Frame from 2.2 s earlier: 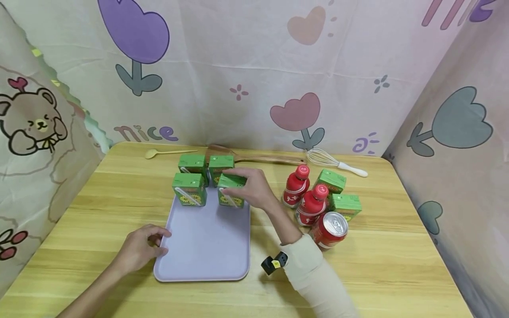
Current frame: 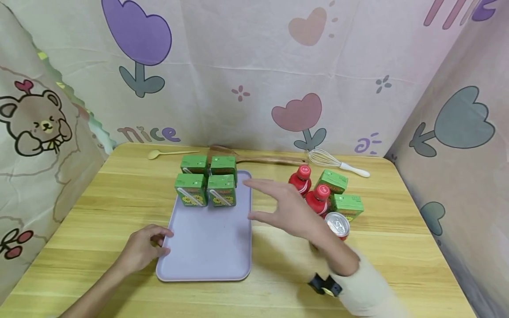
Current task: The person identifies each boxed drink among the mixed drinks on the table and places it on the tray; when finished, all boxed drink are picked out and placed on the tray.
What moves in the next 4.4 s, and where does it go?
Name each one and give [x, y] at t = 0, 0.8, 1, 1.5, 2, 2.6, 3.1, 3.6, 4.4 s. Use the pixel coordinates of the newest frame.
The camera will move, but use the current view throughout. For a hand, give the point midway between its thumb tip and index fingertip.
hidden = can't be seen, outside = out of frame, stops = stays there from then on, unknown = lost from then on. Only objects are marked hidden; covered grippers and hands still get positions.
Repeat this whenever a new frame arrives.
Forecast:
green drink carton: [348, 206] [348, 206] [348, 206] [347, 205] [349, 205] [353, 206] [359, 202] [369, 193] [360, 197]
right hand: [241, 200] [349, 192] [348, 199] [345, 204] [345, 205] [350, 204] [359, 199] [374, 189] [363, 191]

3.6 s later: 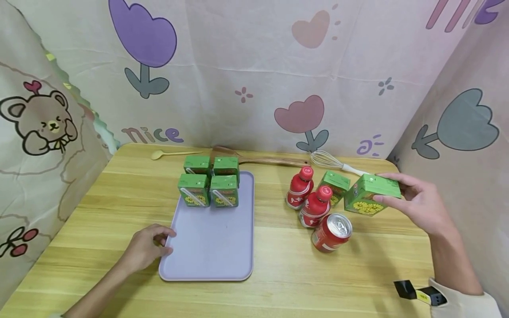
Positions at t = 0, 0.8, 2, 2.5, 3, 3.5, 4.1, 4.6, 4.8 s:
green drink carton: [371, 194] [362, 197] [260, 213] [231, 207] [208, 209] [193, 212] stops
right hand: [376, 190] [365, 192] [252, 208] [222, 201] [198, 203] [182, 206] [177, 207] [176, 206] [181, 207]

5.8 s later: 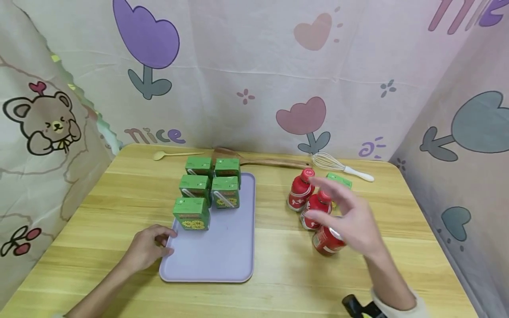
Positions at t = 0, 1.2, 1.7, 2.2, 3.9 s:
green drink carton: [340, 181] [336, 188] [336, 188] [339, 186] [361, 160]
right hand: [305, 198] [333, 183] [333, 184] [335, 182] [366, 152]

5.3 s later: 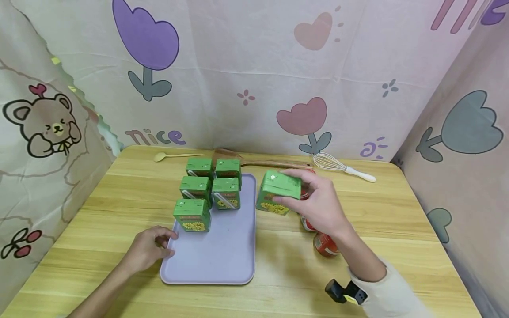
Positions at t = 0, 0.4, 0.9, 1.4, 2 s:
green drink carton: [278, 193] [256, 205] [239, 211] [227, 215] [223, 215]
right hand: [272, 189] [247, 201] [229, 207] [216, 211] [214, 209]

